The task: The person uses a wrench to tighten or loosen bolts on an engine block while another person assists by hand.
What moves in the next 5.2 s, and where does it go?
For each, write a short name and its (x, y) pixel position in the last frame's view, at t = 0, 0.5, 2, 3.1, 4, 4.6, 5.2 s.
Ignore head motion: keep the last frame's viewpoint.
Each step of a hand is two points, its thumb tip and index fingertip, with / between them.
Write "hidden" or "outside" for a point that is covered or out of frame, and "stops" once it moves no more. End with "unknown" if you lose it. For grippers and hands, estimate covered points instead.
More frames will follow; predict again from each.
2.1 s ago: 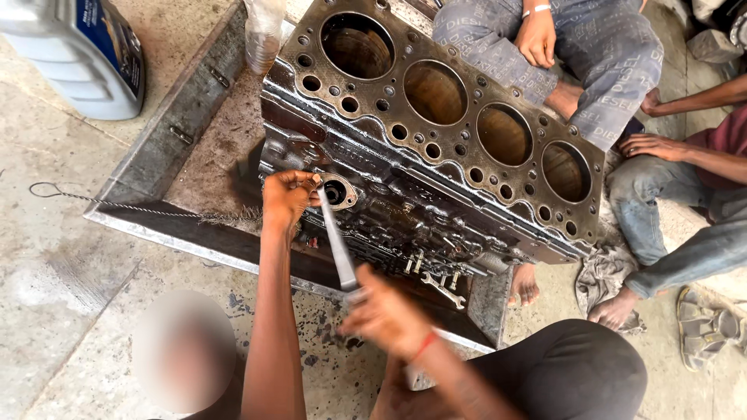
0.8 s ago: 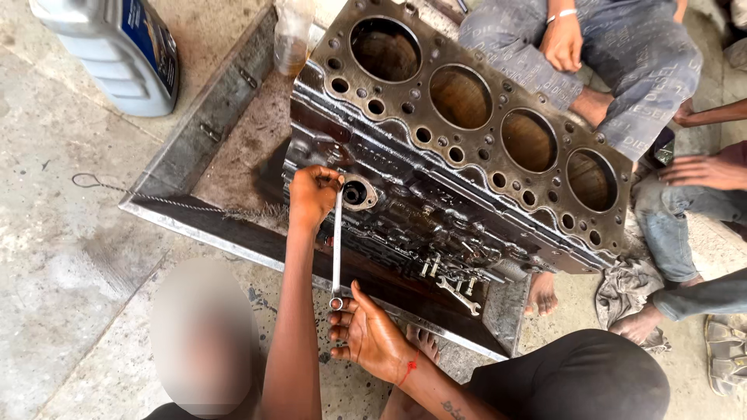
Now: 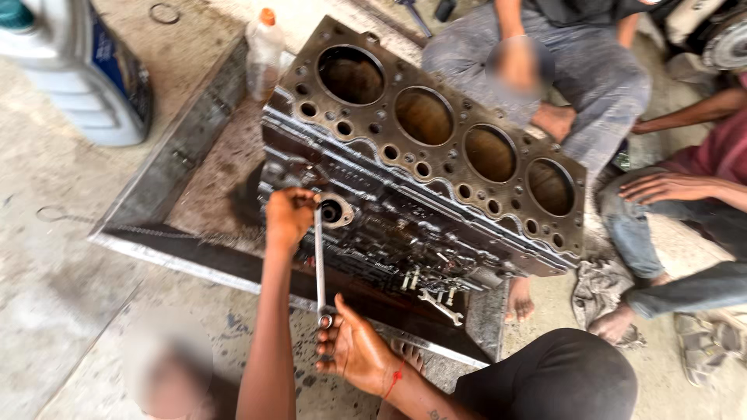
long silver ring wrench: (320, 262) (305, 263) (315, 260) (319, 259) (318, 261) (325, 259) (348, 241)
left hand: (315, 198)/(315, 196) (317, 200)/(318, 200) (310, 200)/(312, 198) (304, 202)/(305, 199) (299, 204)/(305, 197) (302, 202)/(305, 201) (301, 198)/(302, 192)
right hand: (341, 296)/(328, 326) (314, 296)/(293, 331) (340, 291)/(318, 323) (341, 295)/(337, 323) (346, 303)/(339, 323) (353, 295)/(339, 317) (394, 269)/(393, 290)

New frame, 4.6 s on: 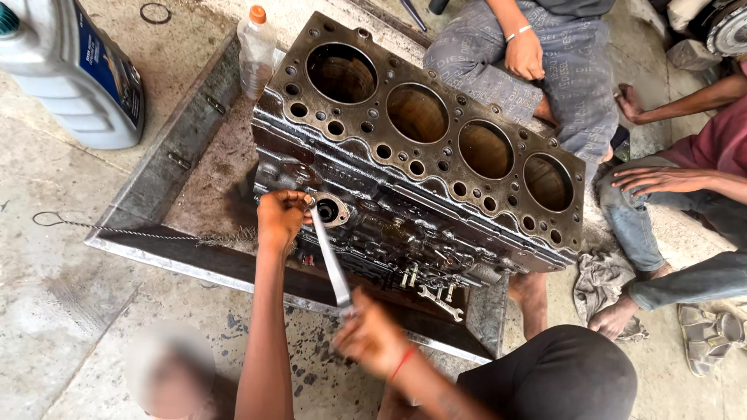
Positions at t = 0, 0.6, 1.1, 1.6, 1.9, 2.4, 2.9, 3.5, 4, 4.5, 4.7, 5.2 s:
long silver ring wrench: (330, 258) (352, 239) (311, 260) (311, 258) (342, 244) (362, 220) (343, 246) (308, 255) (340, 247) (366, 213) stops
right hand: (359, 292)/(347, 314) (400, 265)/(400, 286) (334, 295)/(316, 326) (336, 292)/(313, 323) (375, 273)/(373, 284) (417, 235)/(418, 250) (374, 286)/(369, 289) (322, 295)/(308, 323) (370, 279)/(368, 301) (433, 223)/(426, 232) (432, 223)/(424, 233) (423, 231)/(421, 241)

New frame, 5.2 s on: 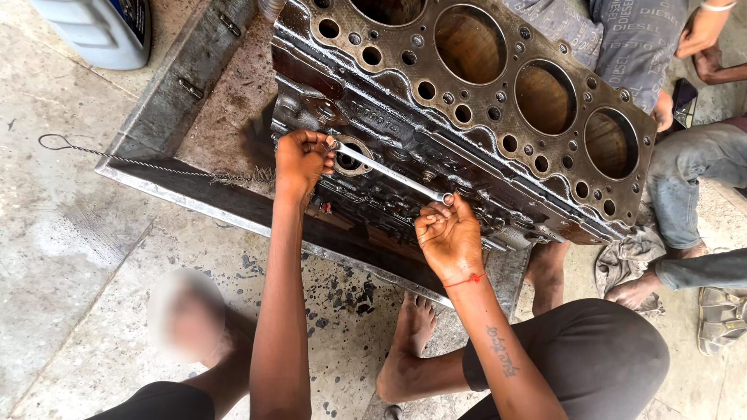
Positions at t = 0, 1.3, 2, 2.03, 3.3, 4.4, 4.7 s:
long silver ring wrench: (391, 173) (342, 206) (324, 213) (324, 213) (349, 207) (388, 180) (389, 174)
right hand: (455, 194)/(451, 206) (368, 254)/(368, 275) (345, 250)/(318, 284) (345, 249)/(318, 284) (373, 251)/(370, 260) (447, 206)/(446, 222) (450, 205)/(451, 220)

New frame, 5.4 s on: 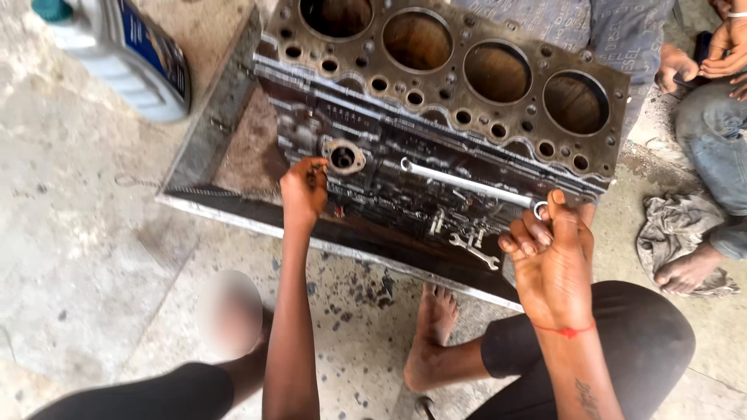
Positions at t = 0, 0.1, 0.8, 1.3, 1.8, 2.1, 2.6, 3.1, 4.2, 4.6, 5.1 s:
long silver ring wrench: (472, 186) (474, 179) (449, 238) (447, 246) (403, 226) (396, 226) (392, 249) (398, 250) (411, 245) (419, 241) (419, 241)
left hand: (318, 169)/(321, 161) (318, 169)/(322, 160) (329, 196)/(334, 193) (333, 202)/(338, 199) (332, 205)/(338, 201) (330, 203)/(331, 199) (291, 165)/(283, 158) (374, 135)/(384, 50) (371, 130)/(378, 51) (369, 132)/(378, 52) (365, 126)/(375, 51)
right hand: (556, 196)/(551, 216) (563, 188)/(558, 210) (499, 223)/(494, 244) (501, 235)/(492, 253) (427, 233)/(427, 238) (413, 230)/(417, 232) (402, 238)/(411, 240) (419, 219)/(422, 234) (428, 262)/(427, 257) (348, 222)/(357, 200) (332, 182)/(337, 187)

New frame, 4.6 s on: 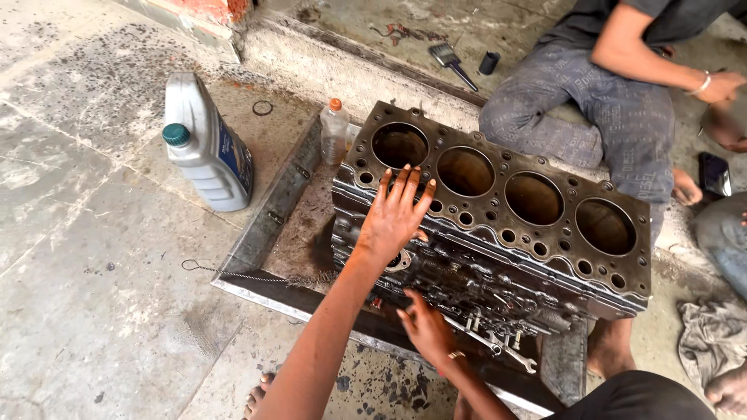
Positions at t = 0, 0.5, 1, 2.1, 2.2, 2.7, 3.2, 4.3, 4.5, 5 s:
right hand: (401, 312)/(408, 291) (383, 273)/(387, 277) (379, 284)/(383, 281) (387, 288)/(388, 288) (382, 279)/(382, 275) (403, 314)/(411, 312) (408, 349)/(413, 344) (378, 309)/(380, 305) (365, 305)/(371, 304) (392, 298)/(388, 293)

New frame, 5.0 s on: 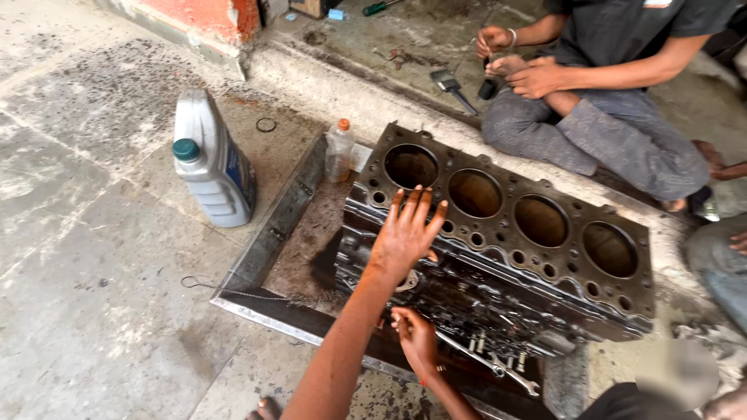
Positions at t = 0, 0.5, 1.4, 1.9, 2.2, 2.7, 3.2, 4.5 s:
left hand: (432, 257)/(443, 198) (432, 261)/(436, 202) (436, 265)/(436, 203) (389, 266)/(364, 254) (314, 288)/(316, 288) (364, 279)/(362, 244) (360, 276)/(373, 256) (360, 262)/(364, 257)
right hand: (393, 318)/(389, 313) (480, 274)/(505, 216) (469, 278)/(494, 225) (469, 280)/(495, 220) (472, 283)/(499, 225) (499, 305)/(529, 246) (490, 284)/(515, 229) (480, 287)/(510, 226)

